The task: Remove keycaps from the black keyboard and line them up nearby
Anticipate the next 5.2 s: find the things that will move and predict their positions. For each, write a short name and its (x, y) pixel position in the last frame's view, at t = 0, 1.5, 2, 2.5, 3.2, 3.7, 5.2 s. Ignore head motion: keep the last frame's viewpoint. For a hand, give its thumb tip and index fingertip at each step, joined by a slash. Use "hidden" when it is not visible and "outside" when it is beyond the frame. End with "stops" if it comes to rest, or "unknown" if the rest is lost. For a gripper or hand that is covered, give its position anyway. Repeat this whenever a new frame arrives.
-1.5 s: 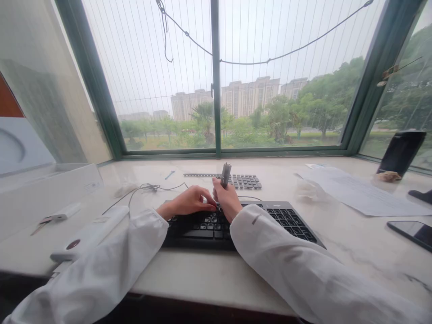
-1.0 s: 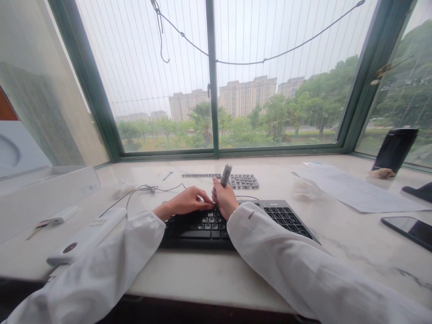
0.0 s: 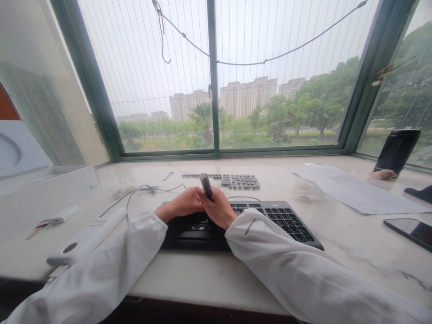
gray metal prying tool: (207, 187) (196, 197) (179, 223) (204, 187) (220, 183) (219, 184) hidden
left hand: (212, 208)/(213, 203) (205, 204)/(203, 208) (210, 210)/(209, 209) (212, 206)/(209, 205) (214, 197)/(211, 199) (215, 203)/(214, 195) (204, 181)/(203, 179)
right hand: (198, 189)/(201, 200) (195, 201)/(190, 201) (188, 216)/(184, 214) (205, 191)/(205, 194) (215, 196)/(218, 199) (215, 195)/(220, 201) unknown

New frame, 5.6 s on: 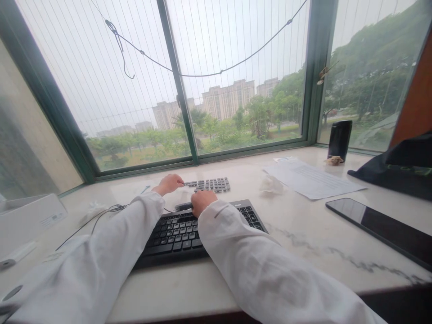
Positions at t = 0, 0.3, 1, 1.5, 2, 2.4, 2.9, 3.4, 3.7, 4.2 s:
gray metal prying tool: (185, 206) (183, 207) (183, 208) (183, 207) (184, 203) (187, 189) (189, 180) (201, 169) (197, 170) (204, 173)
black keyboard: (194, 232) (194, 232) (194, 232) (194, 232) (194, 232) (194, 232) (194, 232) (194, 234) (193, 234) (203, 229)
left hand: (183, 186)/(183, 185) (185, 186)/(186, 185) (185, 186)/(187, 185) (185, 186)/(185, 184) (176, 201)/(176, 203) (172, 225)/(176, 219) (159, 245)/(181, 206) (155, 275)/(189, 211) (163, 269)/(192, 208) (187, 226)/(193, 203)
right hand: (194, 209)/(194, 203) (194, 210)/(193, 204) (193, 210)/(192, 204) (193, 210)/(192, 204) (194, 205)/(194, 202) (186, 191)/(189, 198) (181, 183)/(187, 195) (195, 172)/(198, 183) (190, 174)/(195, 185) (192, 174)/(196, 183)

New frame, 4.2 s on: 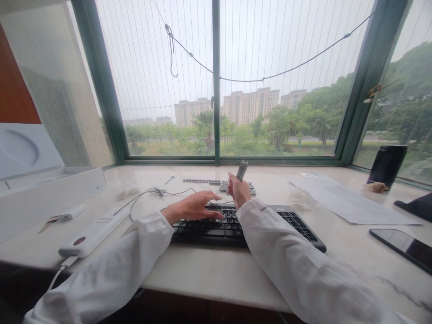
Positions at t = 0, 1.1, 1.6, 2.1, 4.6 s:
gray metal prying tool: (241, 173) (229, 180) stops
left hand: (221, 219)/(225, 200) (220, 211)/(220, 211) stops
right hand: (228, 172)/(232, 182) (216, 181)/(223, 191) stops

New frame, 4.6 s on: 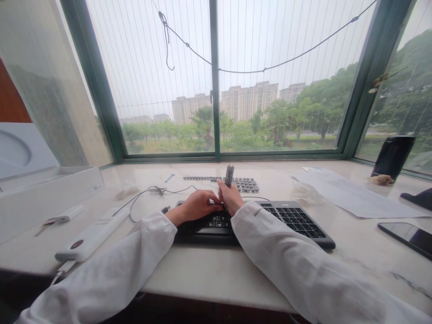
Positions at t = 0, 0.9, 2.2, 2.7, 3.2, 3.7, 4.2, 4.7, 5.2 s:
gray metal prying tool: (229, 176) hidden (219, 183) (218, 184) (216, 184) (216, 189) (219, 188) (221, 187) (222, 188)
left hand: (222, 208)/(222, 207) (223, 208)/(223, 207) (220, 208)/(216, 210) (220, 207)/(215, 211) (221, 207)/(217, 207) (216, 194)/(211, 192) (216, 193)/(213, 191) (216, 196)/(216, 192) (214, 196)/(211, 193)

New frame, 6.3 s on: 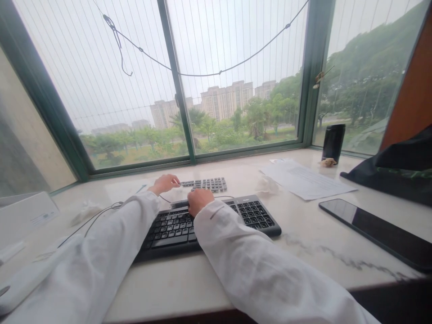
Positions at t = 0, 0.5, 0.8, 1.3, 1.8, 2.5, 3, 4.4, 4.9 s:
gray metal prying tool: (181, 204) (180, 206) (180, 206) (180, 207) (179, 207) (184, 191) hidden (190, 183) (184, 183)
small black keycap: (180, 184) (181, 185) (181, 185) (181, 185) hidden hidden (170, 189) hidden hidden
left hand: (180, 186)/(179, 185) (180, 187)/(180, 185) (181, 187)/(180, 185) (180, 185)/(179, 184) (174, 183)/(183, 183) (178, 181)/(179, 183) (177, 221)/(181, 216) stops

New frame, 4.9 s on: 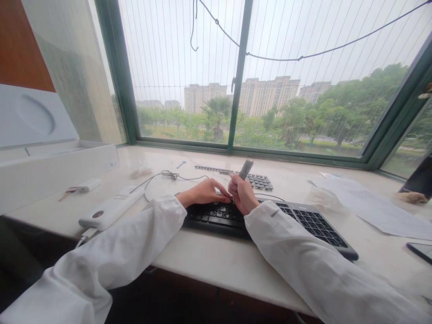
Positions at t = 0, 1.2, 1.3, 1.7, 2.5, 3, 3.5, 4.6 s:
gray metal prying tool: (245, 171) (231, 177) (232, 176) (231, 177) (237, 174) (236, 181) (236, 181) (225, 194)
small black keycap: hidden hidden hidden hidden hidden (226, 187) (227, 188) (212, 169)
left hand: (231, 202)/(230, 199) (229, 200)/(225, 200) (229, 200)/(226, 200) (229, 200)/(225, 200) (231, 196)/(227, 195) (229, 188)/(224, 187) (227, 192)/(226, 186) (212, 170)/(211, 168)
right hand: (230, 175)/(238, 184) (223, 178)/(227, 190) (225, 178)/(229, 189) (223, 178)/(226, 189) (231, 176)/(235, 183) (229, 186)/(234, 191) (230, 185)/(235, 193) (235, 196)/(234, 192)

